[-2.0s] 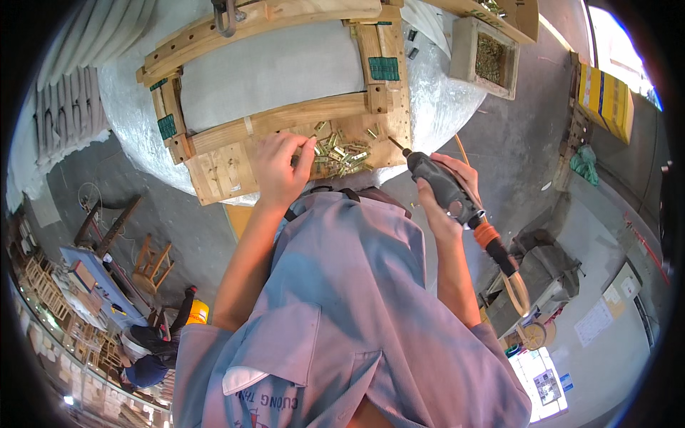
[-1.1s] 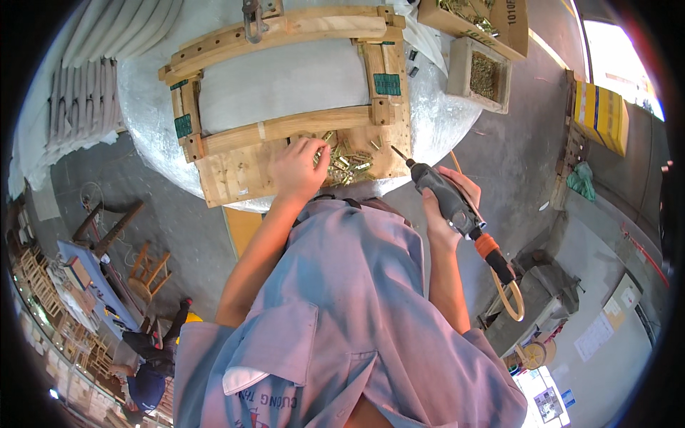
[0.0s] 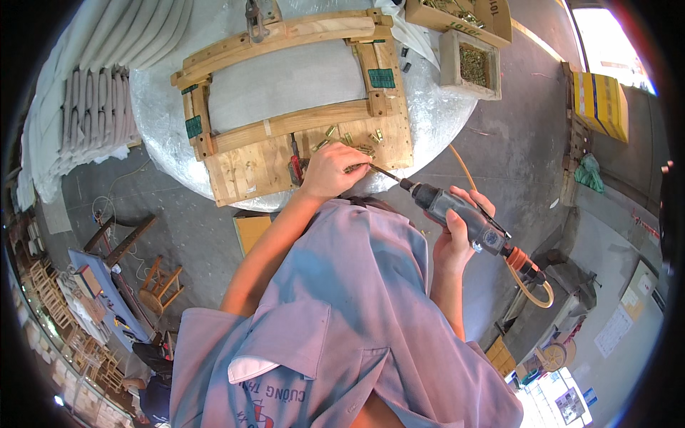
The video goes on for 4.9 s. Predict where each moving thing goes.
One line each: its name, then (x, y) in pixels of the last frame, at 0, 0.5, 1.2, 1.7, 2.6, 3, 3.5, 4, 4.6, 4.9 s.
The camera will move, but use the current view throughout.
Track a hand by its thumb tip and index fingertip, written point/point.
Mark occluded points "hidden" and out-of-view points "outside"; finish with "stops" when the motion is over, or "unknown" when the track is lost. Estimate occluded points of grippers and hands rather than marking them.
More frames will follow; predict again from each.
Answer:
gray pneumatic screwdriver with orange collar and air hose: (469, 223) (466, 227) (463, 222) (465, 223) (458, 212) (437, 205) (437, 201) (431, 197) (420, 203) (421, 202)
left hand: (366, 167)/(368, 162) (365, 169)/(360, 144) (363, 172)/(364, 166) (365, 174)/(366, 169) (383, 163)/(381, 161) (386, 155)/(383, 153) (372, 163)/(366, 162) (373, 159)/(369, 158) (451, 235)/(451, 209) (445, 207)/(454, 201)
right hand: (450, 213)/(475, 192) (446, 216)/(472, 196) (442, 212)/(466, 193) (443, 213)/(467, 193) (426, 197)/(456, 179) (407, 188)/(433, 168) (410, 185)/(433, 167) (402, 183)/(427, 163) (416, 181)/(408, 173) (420, 180)/(417, 179)

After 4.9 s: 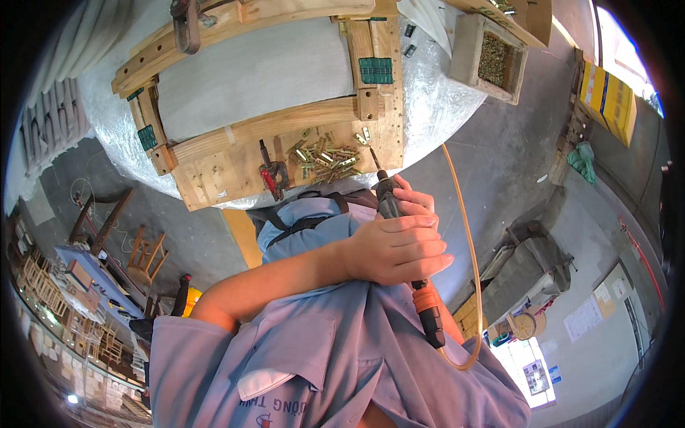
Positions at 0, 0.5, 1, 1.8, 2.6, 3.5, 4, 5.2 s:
gray pneumatic screwdriver with orange collar and air hose: (407, 241) (404, 236) (404, 236) (405, 235) (406, 237) (406, 233) (431, 257) (430, 223)
left hand: (431, 257)/(442, 258) (432, 253)/(446, 251) (429, 254)/(453, 250) (430, 251)/(454, 245) (432, 253)/(452, 245) (431, 247)/(452, 236) (332, 222)/(325, 205) (234, 192)/(229, 189)
right hand: (409, 207)/(405, 200) (399, 205)/(402, 198) (408, 204)/(401, 199) (402, 201)/(399, 196) (409, 203)/(411, 199) (410, 206)/(401, 195) (398, 238)/(439, 225) (396, 203)/(430, 190)

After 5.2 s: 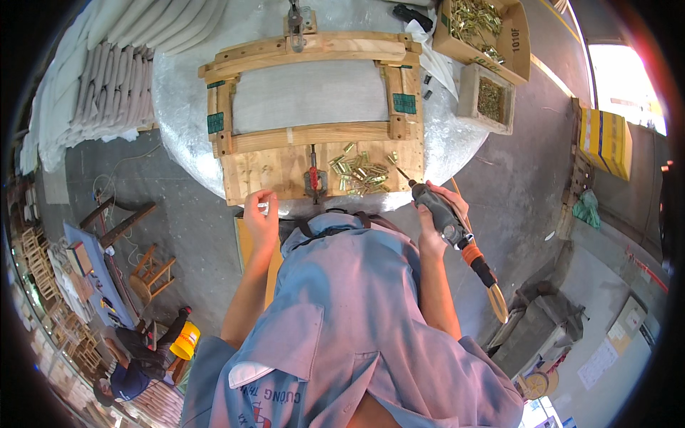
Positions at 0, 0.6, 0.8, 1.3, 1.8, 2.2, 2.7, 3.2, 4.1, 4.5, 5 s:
gray pneumatic screwdriver with orange collar and air hose: (447, 221) (424, 230) (440, 225) (439, 223) (443, 222) (443, 219) (442, 218) (450, 216) (468, 210) (443, 211) (480, 199)
left hand: (274, 196)/(269, 193) (243, 187)/(225, 179) (248, 189)/(226, 179) (252, 187)/(230, 179) unknown
right hand: (419, 205)/(446, 193) (410, 221)/(407, 207) (418, 215)/(422, 198) (413, 215)/(421, 196) (416, 214)/(422, 196) (414, 210)/(422, 192) (417, 211)/(422, 189) (421, 208)/(436, 185) (450, 200)/(474, 186) (417, 201)/(436, 179) (470, 189)/(483, 177)

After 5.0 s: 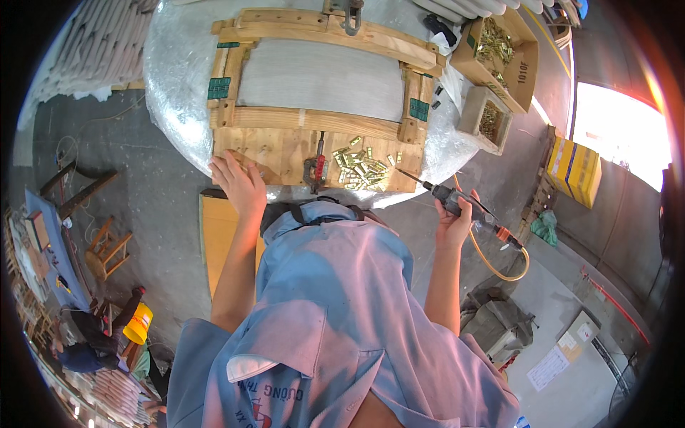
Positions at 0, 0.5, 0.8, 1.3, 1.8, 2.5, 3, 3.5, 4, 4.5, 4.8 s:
gray pneumatic screwdriver with orange collar and air hose: (469, 210) (459, 218) (455, 221) (446, 222) (450, 217) (452, 217) (461, 227) (427, 218) (420, 217) stops
right hand: (462, 200)/(472, 190) (436, 204)/(461, 191) (432, 207)/(456, 196) (421, 205)/(443, 197) (424, 203)/(446, 193) (426, 202)/(450, 188) (442, 218)/(471, 201) (431, 219)/(436, 191) (430, 218)/(429, 193) (426, 214)/(425, 192) (426, 210)/(427, 188)

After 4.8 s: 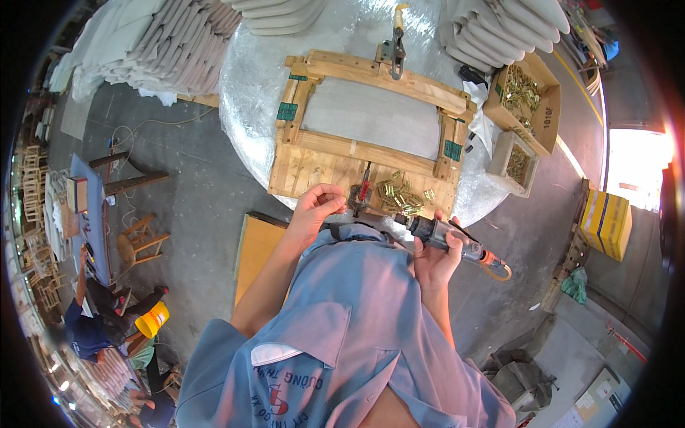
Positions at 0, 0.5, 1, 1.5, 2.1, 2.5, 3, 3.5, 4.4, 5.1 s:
gray pneumatic screwdriver with orange collar and air hose: (447, 238) (448, 237) (447, 237) (448, 236) (447, 236) (448, 235) (429, 239) (406, 152) (340, 90) (315, 68)
left hand: (340, 199)/(340, 193) (344, 197)/(348, 194) (342, 193)/(342, 183) (339, 195)/(336, 180) (346, 203)/(344, 180) (345, 205)/(347, 181) (340, 188)/(338, 172) (319, 103)/(290, 89) stops
right hand: (452, 234)/(455, 217) (448, 234)/(453, 216) (446, 233)/(452, 214) (449, 232)/(453, 214) (446, 233)/(451, 214) (445, 232)/(449, 213) (422, 235)/(430, 217) (377, 144)/(408, 121) (314, 92)/(335, 69) (293, 75)/(302, 57)

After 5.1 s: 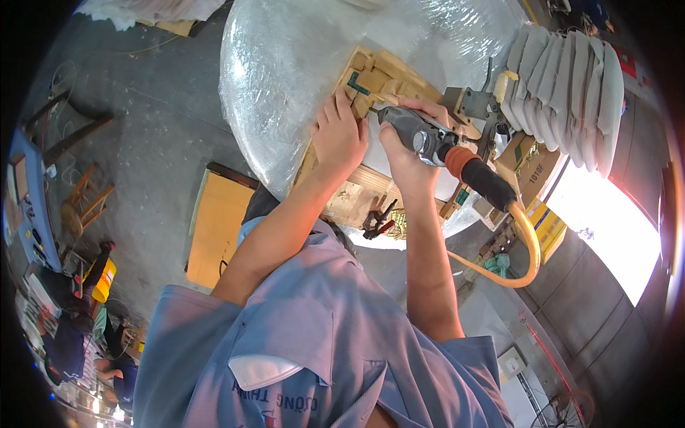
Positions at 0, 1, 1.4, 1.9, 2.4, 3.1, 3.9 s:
gray pneumatic screwdriver with orange collar and air hose: (423, 137) (439, 277) (424, 268) (428, 270) (421, 263) (442, 250) (469, 219)
left hand: (363, 122)/(338, 89) (348, 103)/(321, 72) (339, 94)/(308, 66) (341, 96)/(309, 69) stops
right hand: (386, 121)/(407, 102) (446, 274)/(441, 269) (425, 264)/(421, 255) (431, 267)/(427, 262) (422, 258)/(418, 254) (445, 252)/(442, 241) (471, 228)/(463, 212)

